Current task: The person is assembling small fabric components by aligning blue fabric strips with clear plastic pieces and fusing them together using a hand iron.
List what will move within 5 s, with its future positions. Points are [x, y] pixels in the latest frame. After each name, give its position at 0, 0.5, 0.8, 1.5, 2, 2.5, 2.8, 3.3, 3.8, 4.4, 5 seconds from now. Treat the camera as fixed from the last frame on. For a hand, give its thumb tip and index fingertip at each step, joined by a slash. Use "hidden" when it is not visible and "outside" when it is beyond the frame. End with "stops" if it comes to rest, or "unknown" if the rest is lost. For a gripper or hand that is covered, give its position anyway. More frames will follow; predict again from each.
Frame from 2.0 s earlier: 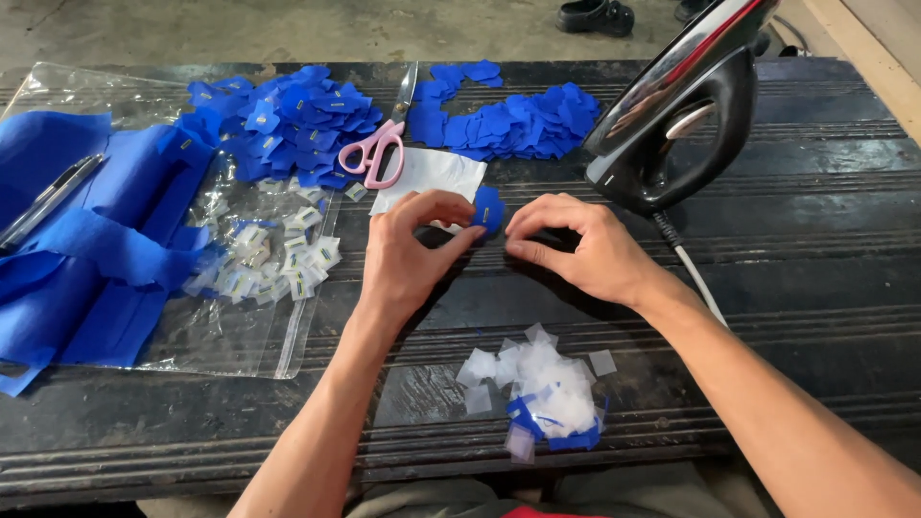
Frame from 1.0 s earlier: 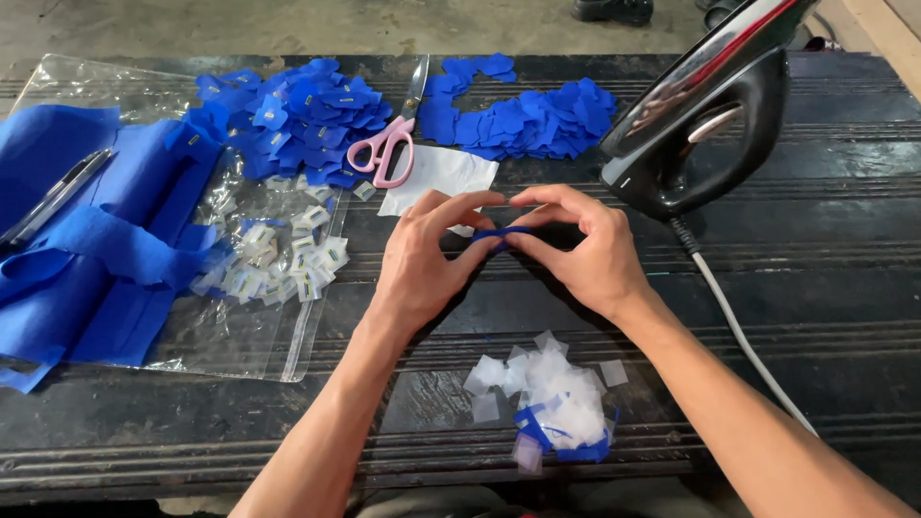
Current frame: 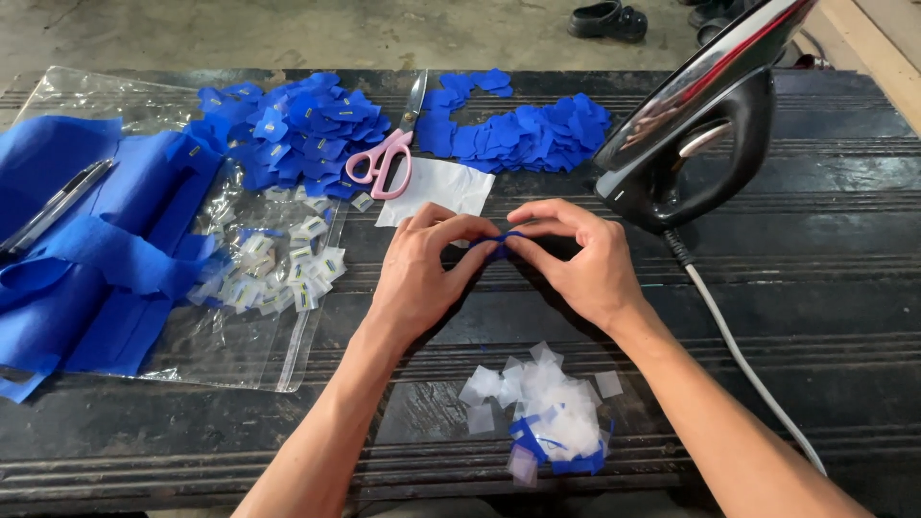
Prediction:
small blue fabric piece: [501, 243] [500, 245] [498, 245] [499, 243] [389, 154] hidden hidden hidden hidden hidden hidden
left hand: [496, 248]/[495, 233] [489, 244]/[493, 237] [494, 254]/[496, 233] [489, 243]/[493, 218] [372, 159]/[372, 154] [274, 113]/[283, 116] [291, 111]/[270, 106] [484, 210]/[478, 197] [517, 168]/[515, 154] [528, 188]/[520, 183] [505, 263]/[501, 278]
right hand: [505, 243]/[507, 219] [506, 240]/[508, 221] [501, 249]/[502, 222] [504, 243]/[502, 219] [513, 230]/[506, 213] [519, 231]/[508, 216] [520, 229]/[508, 216] [501, 242]/[498, 232] [508, 237]/[505, 228] [539, 217]/[534, 214] [523, 239]/[516, 236]

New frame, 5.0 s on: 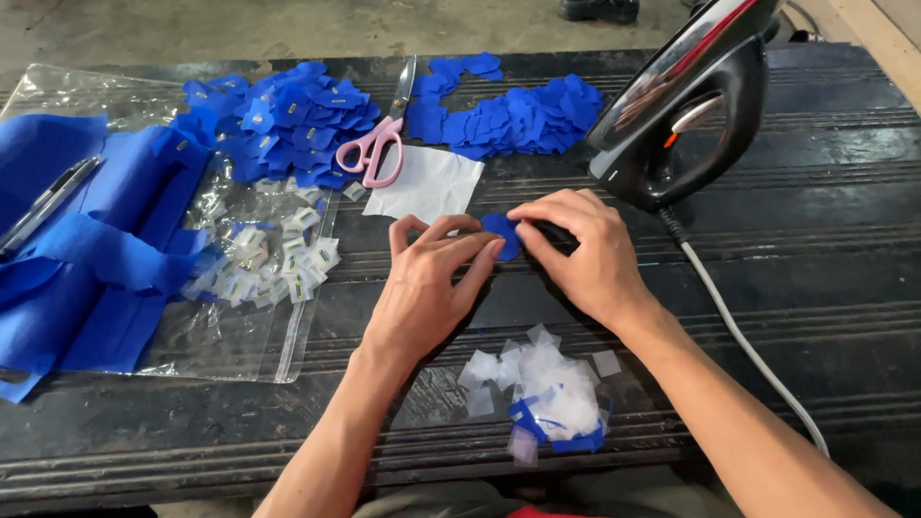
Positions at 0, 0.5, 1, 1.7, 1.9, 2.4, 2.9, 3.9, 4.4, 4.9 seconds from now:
small clear plastic label: [354, 191] [354, 191] [354, 191] [431, 203] [455, 206] [521, 216] [511, 214] [505, 213] [504, 214] [511, 215]
left hand: [500, 246]/[497, 262] [495, 240]/[497, 243] [438, 214]/[438, 217] [368, 197]/[357, 198] [409, 170]/[401, 162] [517, 217]/[513, 201] [502, 219]/[509, 204] [500, 217]/[503, 203] [494, 213]/[503, 198] [475, 208]/[480, 186]
right hand: [518, 223]/[511, 219] [513, 232]/[510, 225] [517, 219]/[511, 213] [522, 219]/[517, 210] [510, 222]/[512, 205] [515, 221]/[517, 202] [516, 209]/[522, 202] [502, 226]/[510, 222] [503, 225]/[511, 218] [511, 224]/[521, 211]

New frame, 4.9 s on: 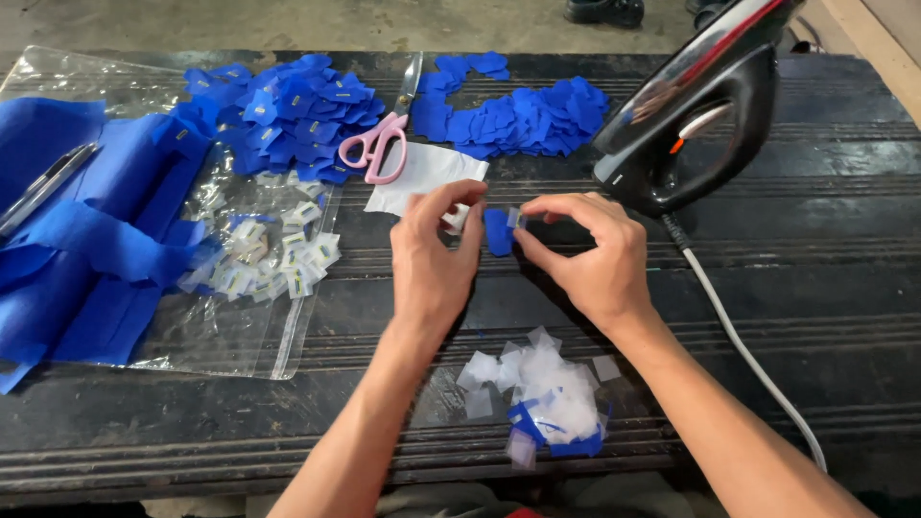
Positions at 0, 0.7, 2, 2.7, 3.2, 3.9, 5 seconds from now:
small clear plastic label: [515, 217] [501, 231] [500, 230] [499, 233] [498, 232] [500, 231] [496, 224]
left hand: [478, 209]/[484, 186] [493, 250]/[490, 221] [492, 251]/[490, 220] [488, 252]/[491, 220] [489, 252]/[490, 220] [488, 250]/[490, 218] [435, 233]/[431, 205]
right hand: [514, 226]/[524, 213] [505, 239]/[506, 226] [506, 238]/[505, 208] [506, 241]/[505, 213] [506, 241]/[506, 213] [507, 242]/[507, 209] [510, 236]/[512, 202]

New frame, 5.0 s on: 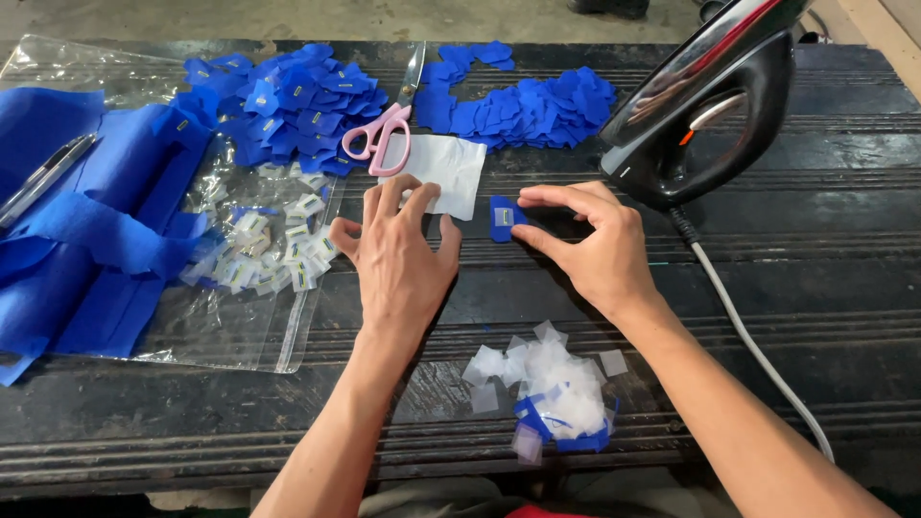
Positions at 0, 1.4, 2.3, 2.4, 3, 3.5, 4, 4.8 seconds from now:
black and chrome clothes iron: [705, 104] [705, 104] [705, 104] [705, 104] [705, 104] [705, 104] [705, 104] [658, 102]
white pressing cloth: [436, 174] [472, 185] [498, 207] [500, 215] [496, 218] [498, 219] [500, 218] [506, 218]
left hand: [440, 225]/[436, 197] [485, 210]/[486, 214] [455, 214]/[449, 203] [454, 215]/[450, 204] [454, 215]/[450, 203] [501, 238]/[485, 203] stops
right hand: [517, 229]/[519, 194] [548, 190]/[522, 158] [561, 206]/[551, 202] [578, 198]/[557, 193] [530, 231]/[533, 210] [529, 235]/[531, 211] [672, 162]/[701, 162] [688, 73]/[694, 79]

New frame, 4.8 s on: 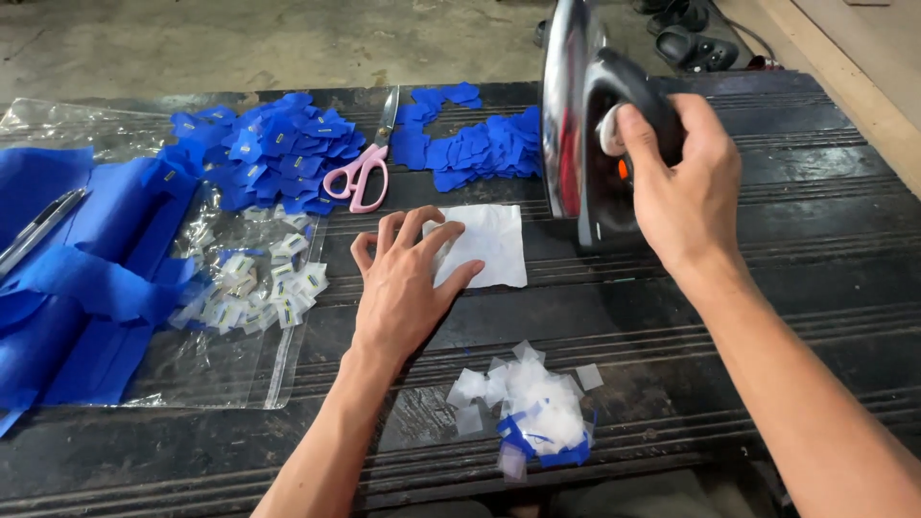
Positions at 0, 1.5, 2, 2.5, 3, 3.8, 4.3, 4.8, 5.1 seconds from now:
black and chrome clothes iron: [604, 137] [594, 243] [590, 249] [592, 248] [588, 247] [603, 220] [641, 118] [673, 129] [672, 124]
right hand: [625, 113]/[633, 116] [562, 230]/[595, 191] [562, 241]/[593, 202] [562, 236]/[596, 199] [558, 232]/[595, 199] [580, 193]/[606, 183] [680, 81]/[682, 109] [718, 105]/[709, 134] [720, 108]/[716, 154]

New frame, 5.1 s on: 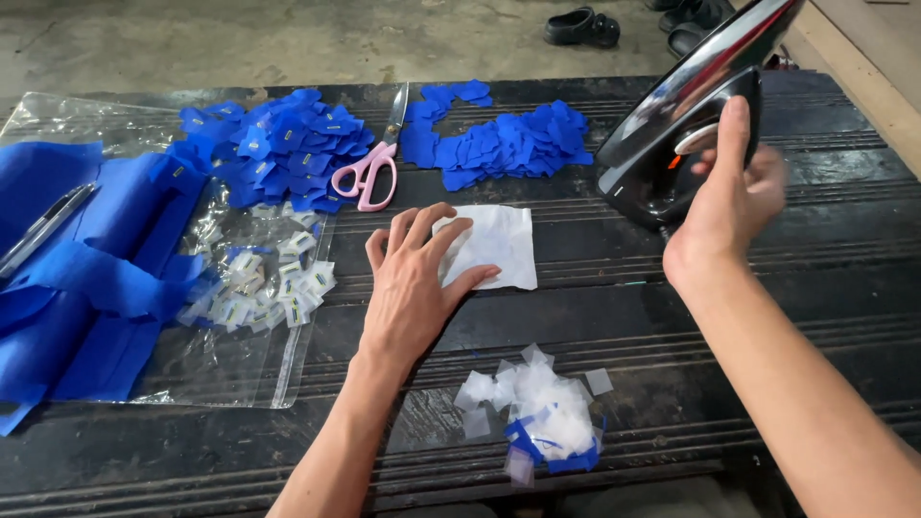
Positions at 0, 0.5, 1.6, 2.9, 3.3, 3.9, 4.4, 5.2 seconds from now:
white pressing cloth: [486, 246] [487, 245] [476, 230] [436, 205] stops
left hand: [496, 271]/[471, 229] [500, 290]/[485, 240] [465, 245]/[459, 254] [473, 229]/[442, 234] [469, 231]/[437, 227] [488, 262]/[479, 233] stops
right hand: [741, 109]/[735, 157] [611, 164]/[621, 161] [505, 256]/[505, 253] [508, 252]/[507, 254] [507, 253]/[506, 254] [499, 251]/[499, 236] [499, 250]/[502, 237] [504, 249]/[506, 240]

